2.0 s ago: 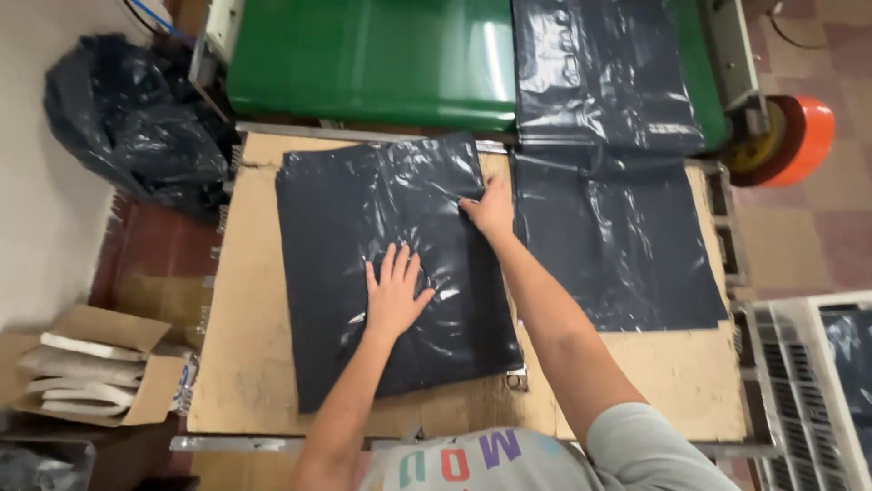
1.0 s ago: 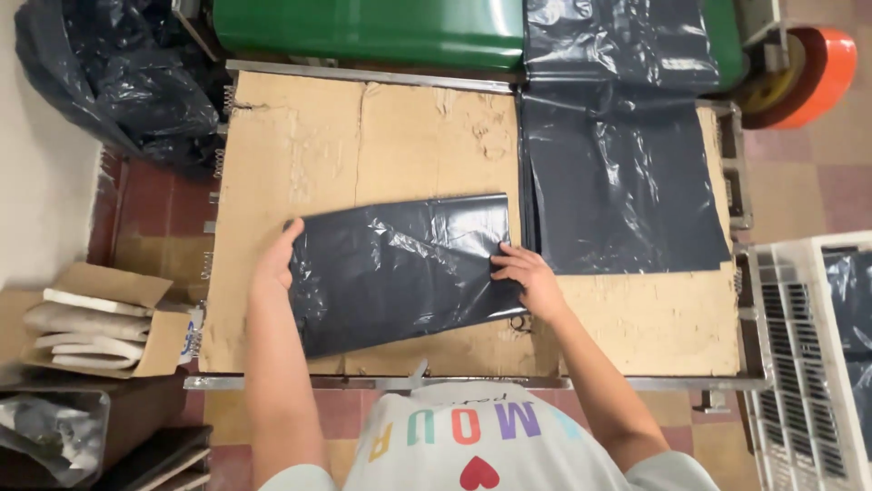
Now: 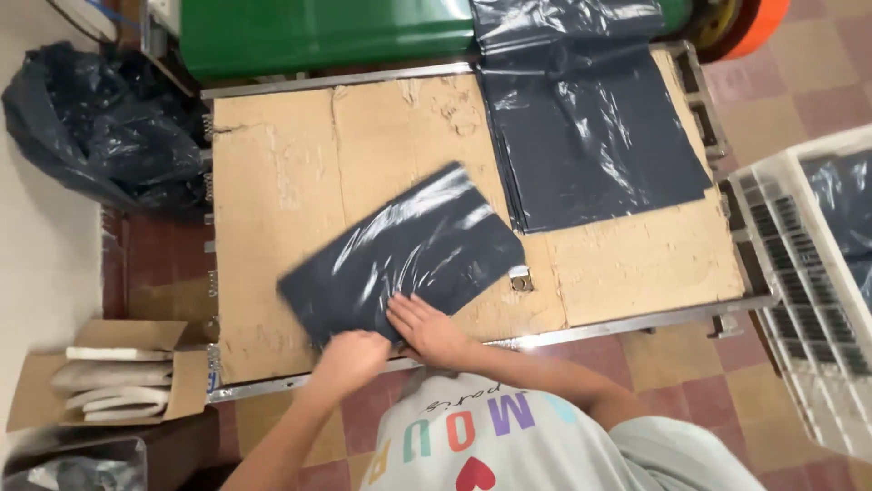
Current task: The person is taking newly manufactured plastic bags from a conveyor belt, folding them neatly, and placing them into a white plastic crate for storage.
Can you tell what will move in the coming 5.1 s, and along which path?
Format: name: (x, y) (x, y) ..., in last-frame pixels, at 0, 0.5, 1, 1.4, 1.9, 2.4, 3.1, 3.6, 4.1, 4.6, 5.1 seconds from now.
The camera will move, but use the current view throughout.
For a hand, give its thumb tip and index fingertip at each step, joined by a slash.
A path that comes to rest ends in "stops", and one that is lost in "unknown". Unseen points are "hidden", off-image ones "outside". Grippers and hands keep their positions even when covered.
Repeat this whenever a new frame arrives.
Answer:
black plastic bag bundle: (402, 256) (422, 259) (356, 273) stops
black plastic bag bundle: (586, 89) (586, 89) (549, 91) (549, 83) (569, 65) (580, 234) (522, 208) (518, 207) (547, 231) (533, 243) (551, 229)
left hand: (386, 358)/(377, 355) (362, 262)/(356, 266) (516, 237)/(512, 205) (579, 239)/(569, 196) (548, 212)/(544, 206) (443, 294)/(441, 296) (482, 150)/(456, 154) (544, 151)/(530, 131) (472, 132)/(514, 142) (481, 181)/(477, 183) (552, 265)/(545, 277)
right hand: (406, 354)/(386, 314) (475, 281)/(471, 289) (677, 176)/(698, 169) (670, 169)/(692, 167) (761, 132)/(766, 110) outside (626, 96)/(636, 96) (615, 93)/(634, 87) (682, 169)/(686, 160) (672, 238)/(670, 234) (609, 279)/(603, 241)

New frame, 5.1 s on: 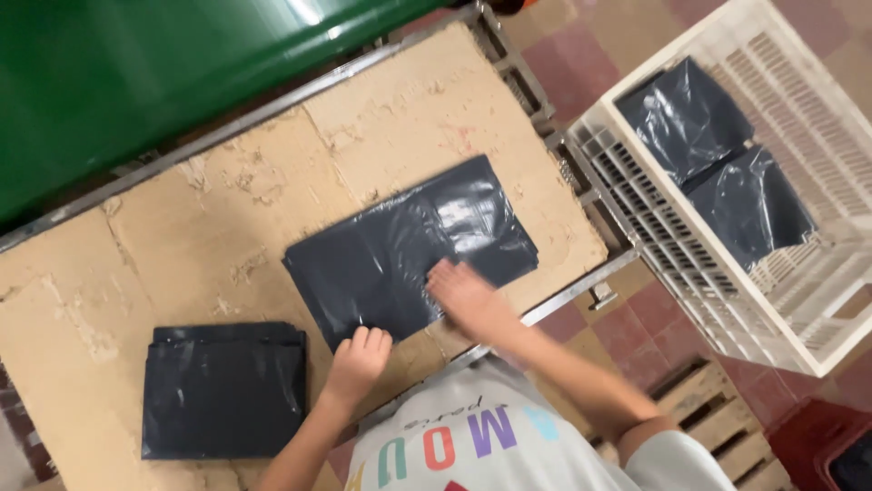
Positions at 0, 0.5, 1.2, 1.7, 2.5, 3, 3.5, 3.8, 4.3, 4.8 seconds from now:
black plastic bag bundle: (411, 254) (462, 260) (494, 246) (345, 305) (229, 396) (231, 394) (425, 304) (693, 143) (667, 132) (693, 132)
left hand: (381, 337)/(380, 350) (417, 216)/(435, 252) (445, 234)/(430, 224) (248, 349)/(224, 350) (159, 405)/(116, 411) (190, 369)/(167, 373) (397, 355)/(363, 330) (455, 300)/(445, 287) (431, 324)/(421, 314) (379, 355)/(371, 339)
right hand: (455, 315)/(432, 282) (492, 323)/(475, 313) (509, 278)/(516, 283) (399, 302)/(416, 306) (276, 434)/(264, 413) (246, 457)/(226, 420) (487, 297)/(487, 275) (730, 177)/(735, 168) (696, 152)/(703, 147) (527, 223)/(550, 190)

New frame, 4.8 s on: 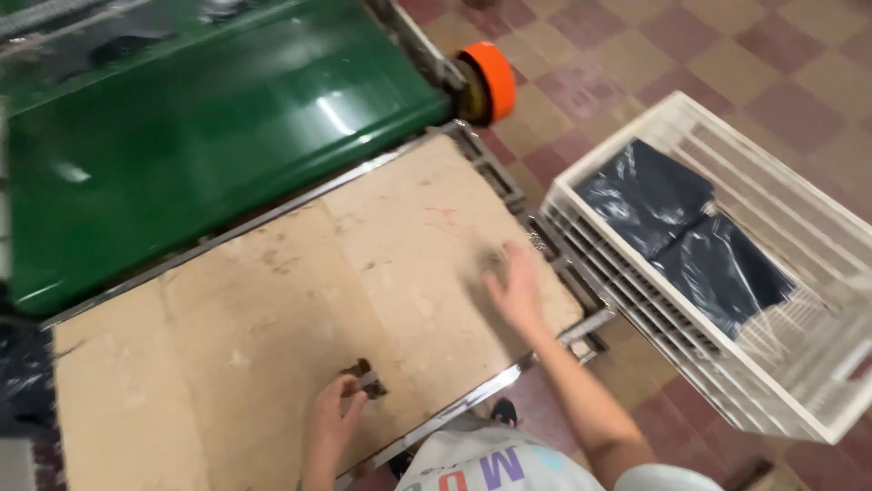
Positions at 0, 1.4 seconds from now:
left hand: (360, 395)/(357, 382) (218, 409)/(221, 412)
right hand: (490, 274)/(508, 245) (361, 337)/(382, 303)

